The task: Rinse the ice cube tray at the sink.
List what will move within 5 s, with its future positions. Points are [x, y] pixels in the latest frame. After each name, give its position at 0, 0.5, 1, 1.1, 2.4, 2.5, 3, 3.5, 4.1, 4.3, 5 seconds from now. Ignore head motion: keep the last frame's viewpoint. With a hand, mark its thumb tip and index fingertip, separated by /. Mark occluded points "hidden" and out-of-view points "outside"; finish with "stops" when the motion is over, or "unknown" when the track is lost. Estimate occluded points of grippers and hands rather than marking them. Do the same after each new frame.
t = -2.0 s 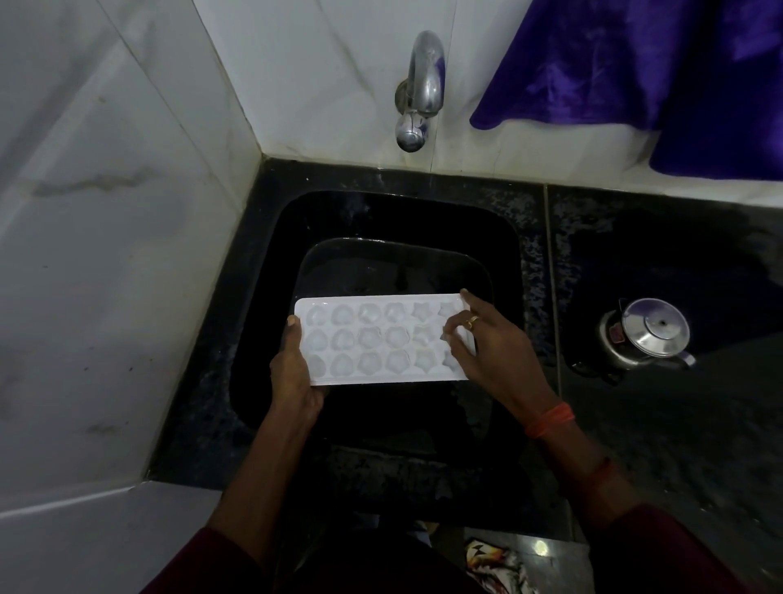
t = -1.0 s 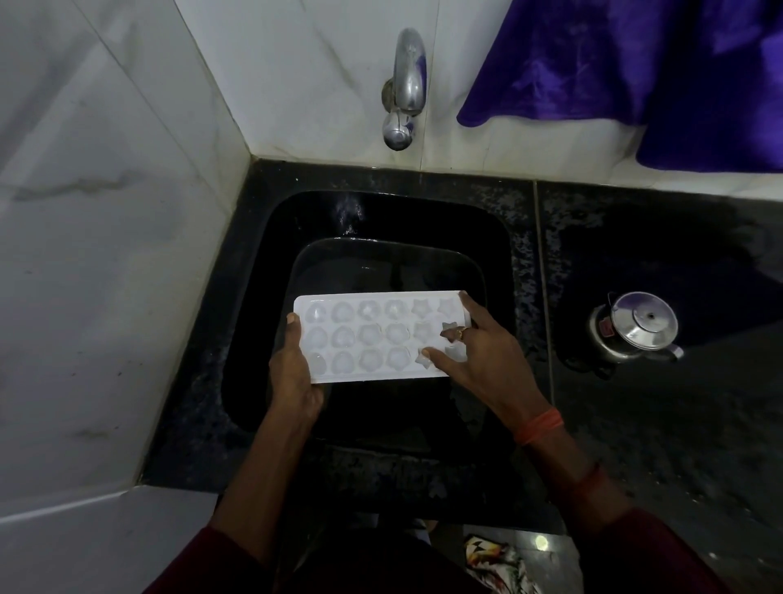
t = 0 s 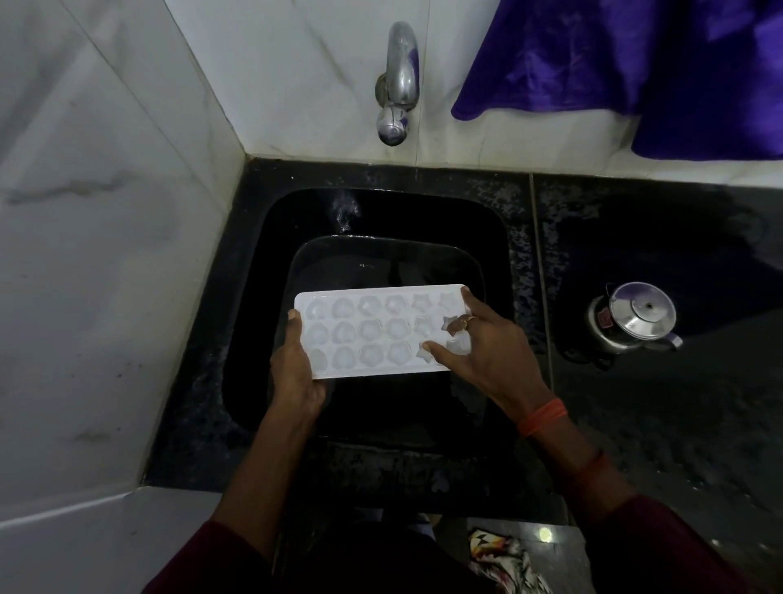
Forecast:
right hand: [424, 349]/[449, 334] [422, 345]/[442, 327] [427, 345]/[445, 323] [427, 347]/[444, 321] [439, 382]/[453, 355] [440, 384]/[453, 357] [441, 380]/[456, 359] [439, 377]/[456, 358] [440, 381]/[453, 353] [441, 382]/[455, 356] [440, 376]/[431, 354]

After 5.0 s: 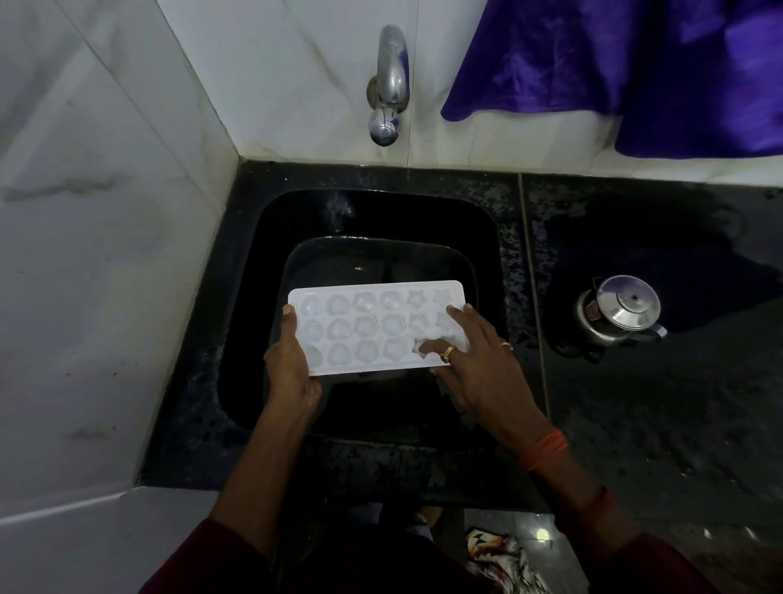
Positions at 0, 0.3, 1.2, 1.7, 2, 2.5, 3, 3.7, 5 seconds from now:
right hand: [434, 369]/[425, 348] [441, 373]/[430, 353] [444, 363]/[427, 340] [446, 375]/[429, 346] [437, 373]/[429, 346] [415, 382]/[428, 330] [413, 384]/[425, 331] [411, 384]/[428, 333] [402, 375]/[427, 310]

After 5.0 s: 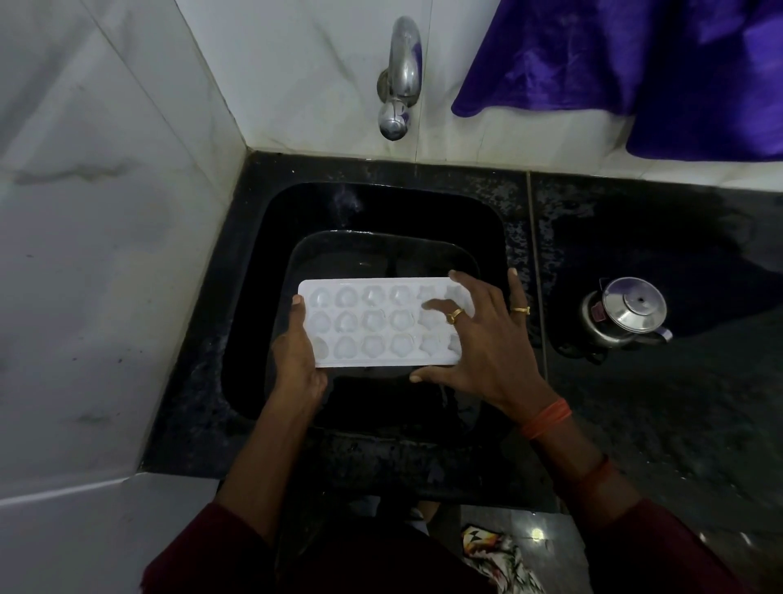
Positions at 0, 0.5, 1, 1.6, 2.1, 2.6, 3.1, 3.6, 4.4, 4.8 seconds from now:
white ice cube tray: [388, 322] [389, 326] [389, 327] [387, 327] [388, 333] [386, 330] [387, 333] stops
left hand: [305, 296]/[330, 309] [307, 299]/[330, 311] [306, 299]/[329, 311] [303, 300]/[328, 311] [308, 304]/[329, 317] [305, 303]/[327, 315] [305, 306]/[328, 319] [307, 304]/[331, 320] [308, 309]/[332, 325] [304, 310]/[327, 325]
right hand: [405, 370]/[432, 307] [397, 375]/[430, 302] [398, 381]/[431, 304] [395, 380]/[428, 303] [405, 387]/[431, 308] [406, 386]/[430, 309] [406, 386]/[427, 305] [389, 347]/[414, 311] [383, 340]/[409, 315] [378, 341]/[406, 315]

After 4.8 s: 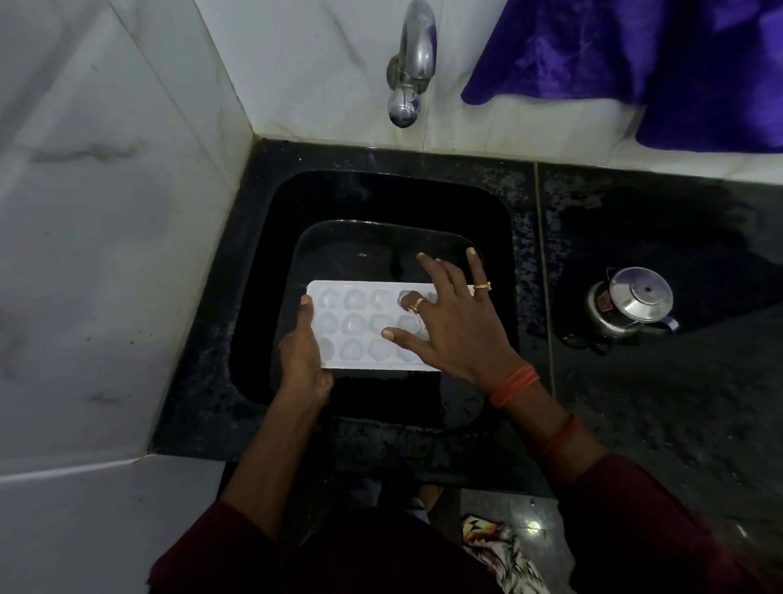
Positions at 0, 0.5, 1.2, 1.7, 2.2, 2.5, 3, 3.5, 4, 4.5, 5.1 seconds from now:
right hand: [387, 327]/[414, 302] [385, 324]/[412, 305] [394, 314]/[417, 295] [414, 319]/[416, 312] [416, 313]/[422, 326] [418, 307]/[423, 325] [425, 306]/[427, 326] [418, 312]/[426, 330] [416, 307]/[421, 328] [420, 308]/[421, 330] [412, 318]/[417, 345]

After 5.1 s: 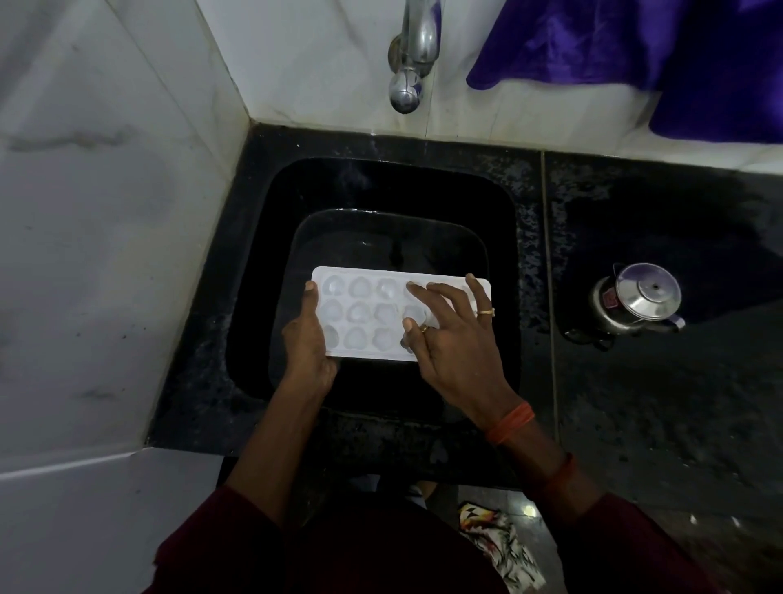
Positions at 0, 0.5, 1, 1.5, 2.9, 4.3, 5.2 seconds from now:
right hand: [411, 316]/[416, 342] [409, 329]/[416, 345] [416, 330]/[426, 339] [419, 329]/[424, 337] [365, 360]/[387, 341] [371, 355]/[388, 340] [373, 327]/[387, 316]

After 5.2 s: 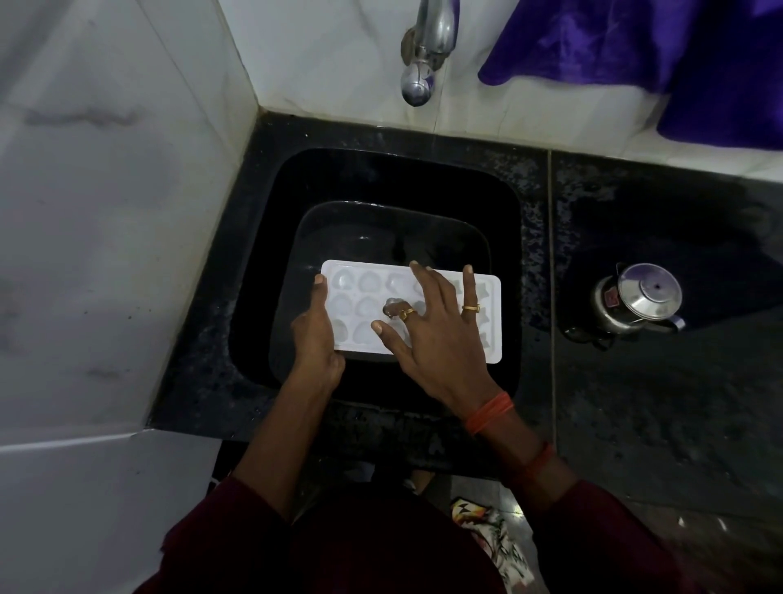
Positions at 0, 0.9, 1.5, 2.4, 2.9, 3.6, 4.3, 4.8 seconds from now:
right hand: [379, 315]/[392, 306] [382, 310]/[395, 299] [389, 310]/[404, 299] [386, 320]/[405, 304] [387, 324]/[406, 306] [381, 322]/[400, 304] [380, 291]/[398, 280] [383, 293]/[399, 282]

